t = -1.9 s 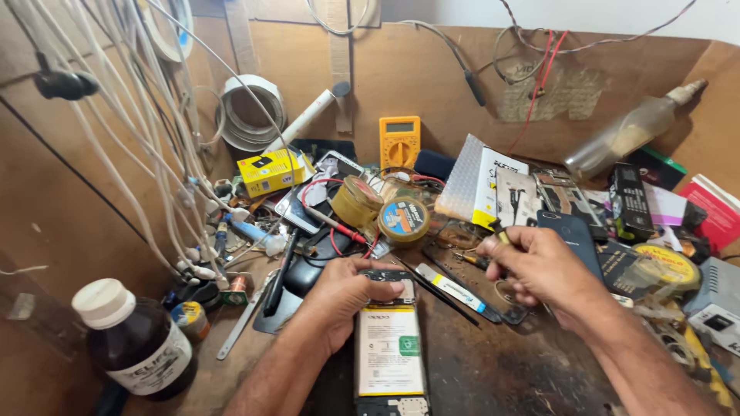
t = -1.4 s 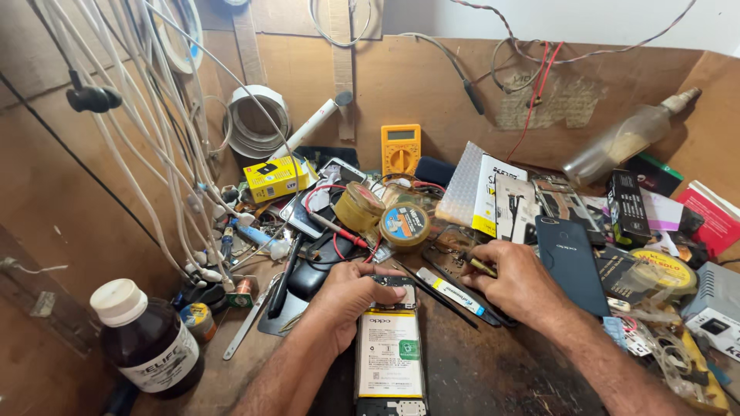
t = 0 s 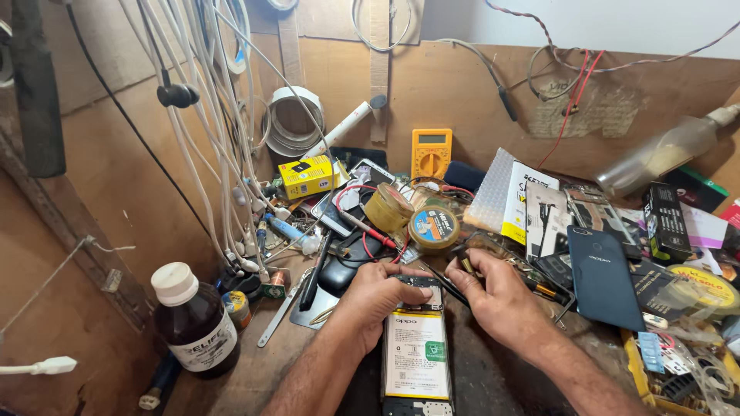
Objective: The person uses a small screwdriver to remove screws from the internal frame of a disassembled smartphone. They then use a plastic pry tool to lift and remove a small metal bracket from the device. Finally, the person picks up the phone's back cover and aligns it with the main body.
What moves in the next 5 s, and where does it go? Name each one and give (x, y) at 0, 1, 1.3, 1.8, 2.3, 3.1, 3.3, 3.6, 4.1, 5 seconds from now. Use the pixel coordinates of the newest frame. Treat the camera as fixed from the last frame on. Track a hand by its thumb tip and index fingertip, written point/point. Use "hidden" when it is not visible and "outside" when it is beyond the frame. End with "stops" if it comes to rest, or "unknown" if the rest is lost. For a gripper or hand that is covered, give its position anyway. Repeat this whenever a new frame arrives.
opened smartphone with exposed battery: (416, 349) (417, 350) (414, 350) (414, 351) (412, 350) (419, 344) (420, 343) (420, 333) stops
thin yellow pry tool: (469, 268) (474, 286) (477, 309) (525, 268) hidden hidden hidden (606, 290) stops
thin black phone rim frame: (562, 312) (562, 312) (562, 312) (562, 312) (514, 286) (519, 285) (527, 286) (479, 338) (429, 332) (426, 332)
left hand: (427, 295)/(431, 279) (428, 297)/(430, 281) (425, 298)/(428, 282) (424, 296)/(427, 283) (425, 298)/(426, 283) (424, 289)/(421, 273) (422, 273)/(421, 272) (372, 238)/(405, 261) (373, 240)/(405, 258) (390, 255)/(411, 258)
right hand: (452, 275)/(454, 275) (458, 285)/(465, 276) (467, 320)/(480, 309) (520, 275)/(525, 260) (568, 267)/(575, 249) (539, 273)/(547, 275) (552, 280)/(561, 276) (487, 310)/(499, 306) (453, 326)/(468, 324) (448, 316)/(468, 321)

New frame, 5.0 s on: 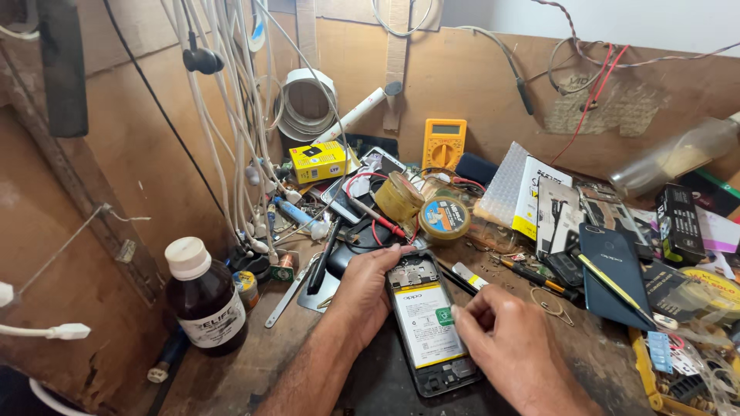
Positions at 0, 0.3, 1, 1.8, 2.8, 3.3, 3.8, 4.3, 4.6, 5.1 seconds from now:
thin black phone rim frame: (430, 322) (430, 322) (431, 323) (430, 324) (430, 330) (431, 328) (432, 329) (432, 320) (429, 326) (420, 310)
left hand: (396, 246)/(416, 249) (395, 243)/(418, 249) (387, 238)/(419, 251) (387, 236)/(416, 251) (395, 250)/(406, 246) (393, 243)/(415, 257) (395, 262)/(409, 265) (395, 251)/(408, 256) (410, 247)/(413, 258) (390, 239)/(396, 249)
right hand: (452, 308)/(471, 315) (440, 270)/(449, 256) (431, 257)/(432, 250) (429, 255)/(429, 250) (420, 253)/(425, 262) (431, 255)/(433, 261) (434, 255)/(437, 260) (441, 245)/(443, 251) (433, 252)/(432, 256) (439, 276)/(437, 285)

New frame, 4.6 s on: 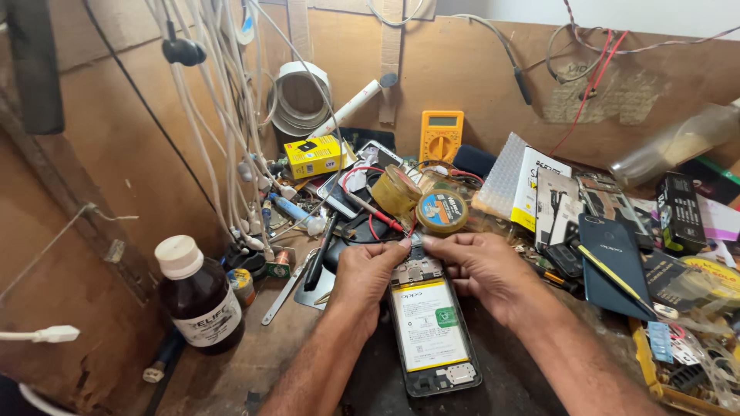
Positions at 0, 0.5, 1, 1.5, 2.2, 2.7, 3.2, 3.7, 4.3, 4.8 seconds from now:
opened smartphone with exposed battery: (429, 320) (419, 304) (423, 283) (415, 250) (409, 246) (402, 248) (389, 261) (394, 300) (407, 286) (406, 282)
thin black phone rim frame: (429, 320) (419, 304) (423, 283) (415, 250) (409, 246) (402, 248) (389, 261) (394, 300) (407, 286) (406, 282)
left hand: (408, 241)/(412, 252) (388, 233)/(395, 243) (398, 250)/(406, 255) (417, 292)/(421, 265) (413, 284)/(414, 263) (411, 299)/(410, 271) (430, 308)/(428, 296) (442, 273)/(439, 257) (460, 236)/(440, 235) (446, 221)/(438, 224)
right hand: (431, 245)/(431, 250) (438, 270)/(436, 279) (449, 270)/(446, 277) (459, 278)/(445, 282) (445, 291)/(442, 278) (446, 290)/(439, 282) (453, 277)/(447, 277) (453, 284)/(450, 280) (466, 262)/(463, 263) (467, 277)/(459, 273)

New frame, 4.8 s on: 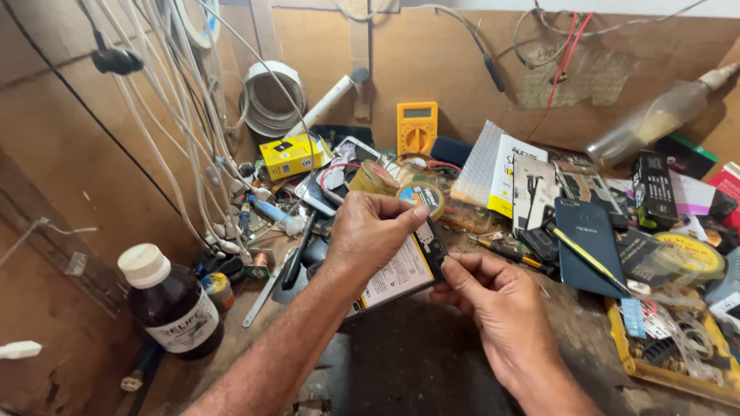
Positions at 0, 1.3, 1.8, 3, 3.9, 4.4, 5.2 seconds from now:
opened smartphone with exposed battery: (391, 275) (398, 295) (404, 266) (396, 298) (398, 319) (404, 318) (406, 317)
thin black phone rim frame: (391, 275) (398, 295) (404, 266) (396, 298) (398, 319) (404, 318) (406, 317)
left hand: (427, 212)/(420, 216) (390, 267)/(389, 256) (374, 265)/(375, 253) (384, 249)/(373, 234) (396, 270)/(391, 250) stops
right hand: (451, 267)/(443, 263) (436, 242)/(427, 249) (471, 241)/(459, 243) (426, 282)/(420, 288) (448, 302)/(455, 295) (447, 269)/(451, 272) (420, 268)/(417, 267)

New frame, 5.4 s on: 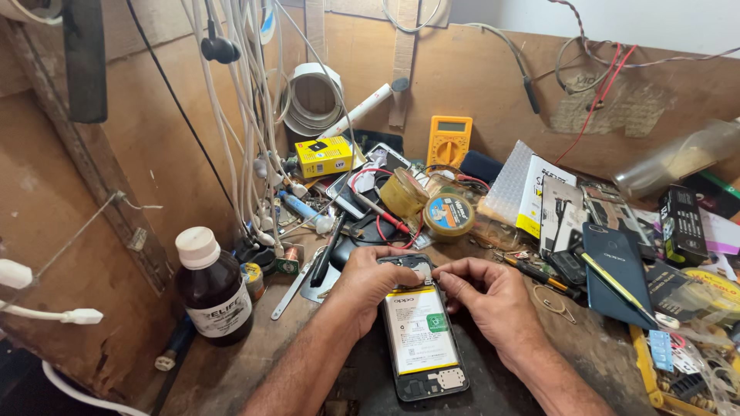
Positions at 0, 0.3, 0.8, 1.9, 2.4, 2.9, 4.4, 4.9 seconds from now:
opened smartphone with exposed battery: (419, 327) (420, 327) (419, 327) (417, 329) (418, 327) (419, 328) (373, 307) (370, 299)
thin black phone rim frame: (419, 327) (420, 327) (419, 327) (417, 329) (418, 327) (419, 328) (373, 307) (370, 299)
left hand: (418, 277)/(414, 256) (418, 277)/(414, 255) (420, 278)/(414, 257) (416, 280)/(405, 265) (416, 281)/(406, 264) (417, 281)/(404, 264) (418, 244)/(413, 227) (429, 261)/(431, 258)
right hand: (441, 278)/(435, 275) (439, 281)/(435, 279) (447, 270)/(445, 271) (426, 284)/(432, 283) (432, 285)/(442, 280) (438, 289)/(443, 284) (457, 271)/(461, 271) (458, 269)/(463, 269)

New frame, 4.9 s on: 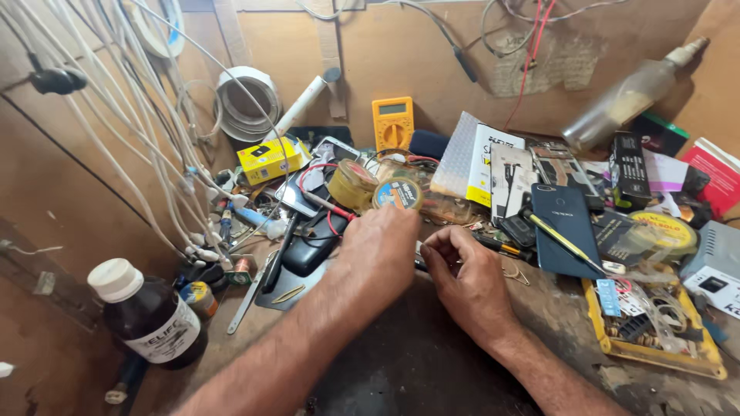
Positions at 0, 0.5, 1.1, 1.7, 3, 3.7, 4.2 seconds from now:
opened smartphone with exposed battery: (344, 293) (340, 286) (346, 296) (382, 301) (394, 294) stops
thin black phone rim frame: (344, 293) (340, 286) (346, 296) (382, 301) (394, 294) stops
black tweezers: (420, 266) (420, 266) (418, 265) (441, 251) (443, 247) stops
left hand: (395, 246)/(398, 243) (366, 233)/(368, 207) (362, 250)/(360, 234) (368, 256)/(358, 245) (371, 250)/(357, 241) stops
right hand: (424, 249)/(431, 248) (422, 254)/(427, 253) (417, 272)/(425, 261) (444, 252)/(443, 242) (425, 243)/(424, 242) stops

